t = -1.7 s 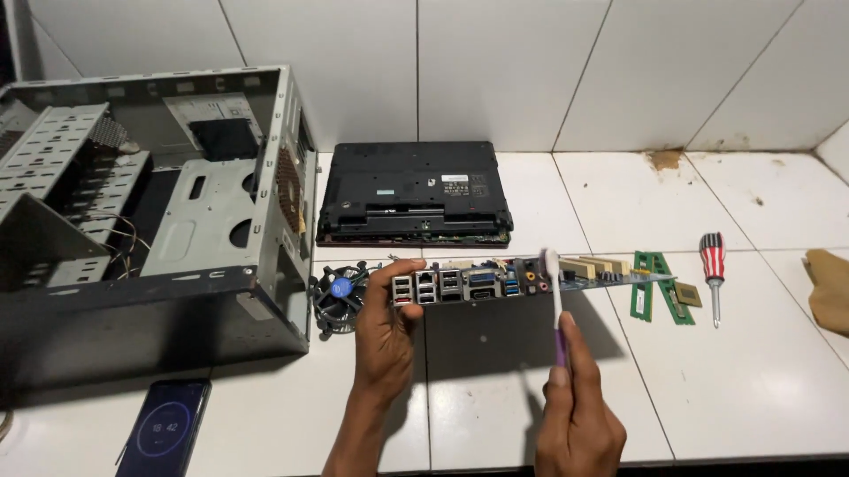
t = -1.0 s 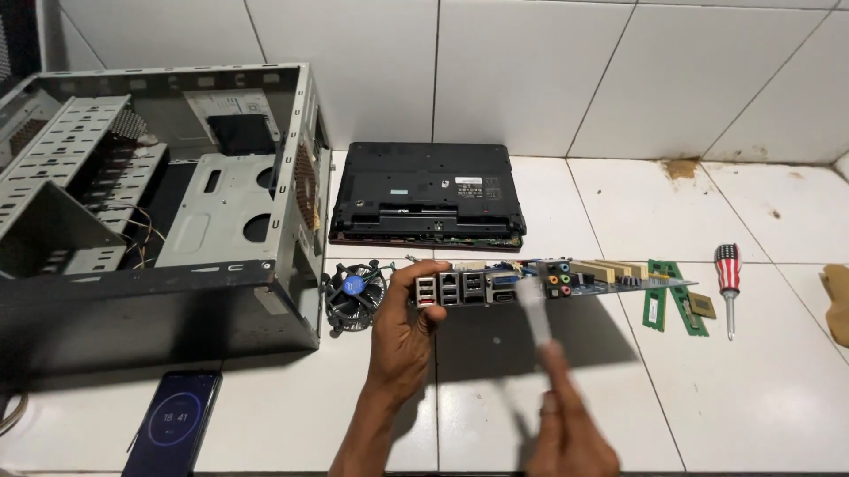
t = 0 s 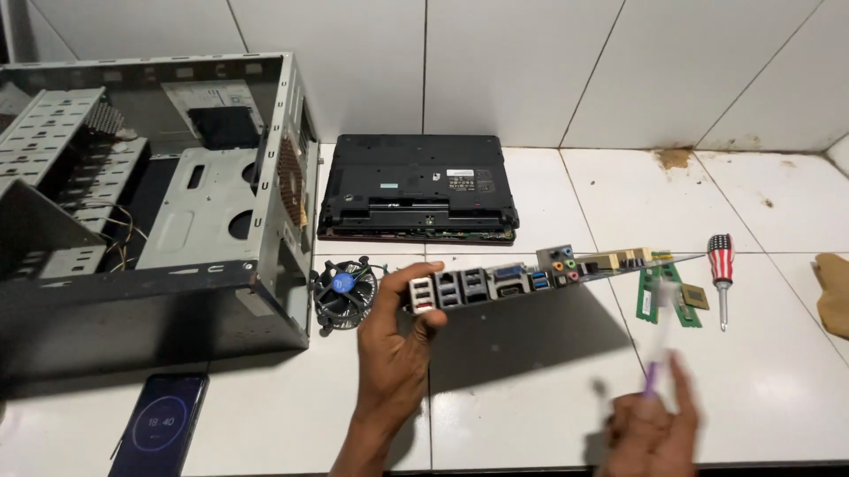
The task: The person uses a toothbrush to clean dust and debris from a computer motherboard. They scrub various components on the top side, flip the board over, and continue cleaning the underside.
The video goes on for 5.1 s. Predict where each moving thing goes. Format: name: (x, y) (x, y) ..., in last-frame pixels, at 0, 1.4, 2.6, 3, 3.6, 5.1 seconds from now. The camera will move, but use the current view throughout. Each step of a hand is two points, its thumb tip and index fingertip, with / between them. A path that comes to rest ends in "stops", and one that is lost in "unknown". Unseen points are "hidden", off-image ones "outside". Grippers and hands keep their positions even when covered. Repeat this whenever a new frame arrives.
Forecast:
blue computer motherboard: (537, 274) (493, 331) (498, 318) (491, 315) (486, 312) (491, 318)
purple and white toothbrush: (658, 347) (604, 288) hidden (536, 427) (448, 362) (535, 249)
left hand: (434, 314)/(436, 271) (423, 330)/(384, 286) (480, 419)/(394, 329) (465, 423)/(394, 332) (459, 418)/(391, 334) (460, 417)/(394, 333)
right hand: (643, 398)/(663, 366) (578, 309)/(586, 303) unknown

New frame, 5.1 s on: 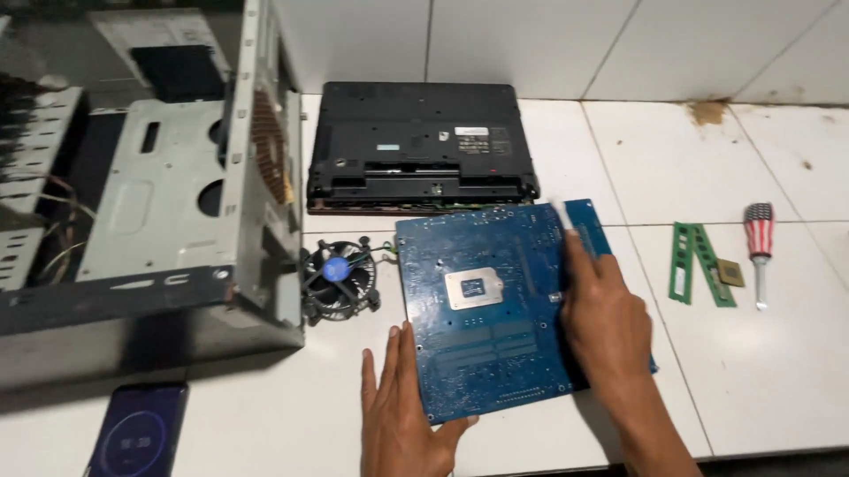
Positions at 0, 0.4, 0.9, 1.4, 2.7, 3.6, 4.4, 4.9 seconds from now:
purple and white toothbrush: (568, 228) (625, 312) (600, 287) (568, 249) (569, 236) (434, 335) (574, 383) (629, 402)
right hand: (575, 285)/(566, 235) (619, 378)/(618, 317) (609, 344)/(605, 295) (584, 302)/(575, 261) (574, 281)/(564, 244) (473, 374)/(446, 331) unknown

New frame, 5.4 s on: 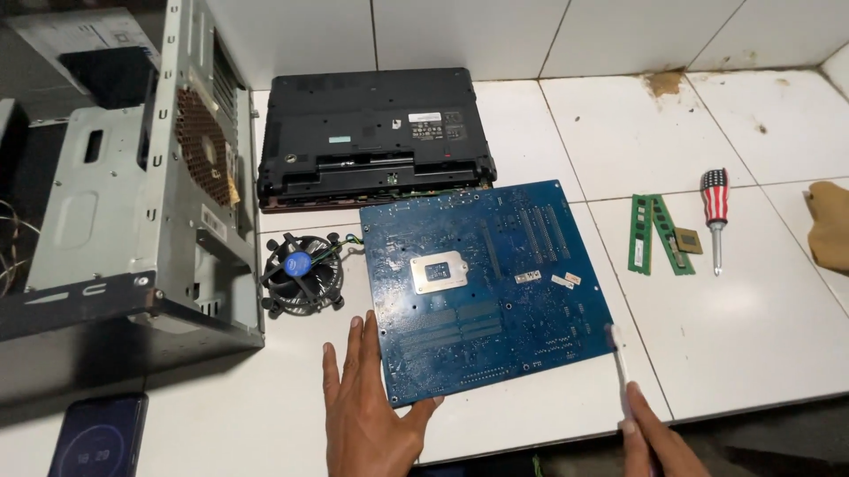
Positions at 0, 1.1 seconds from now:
purple and white toothbrush: (624, 378) (450, 333)
right hand: (611, 416)/(621, 406) (465, 389)/(445, 347)

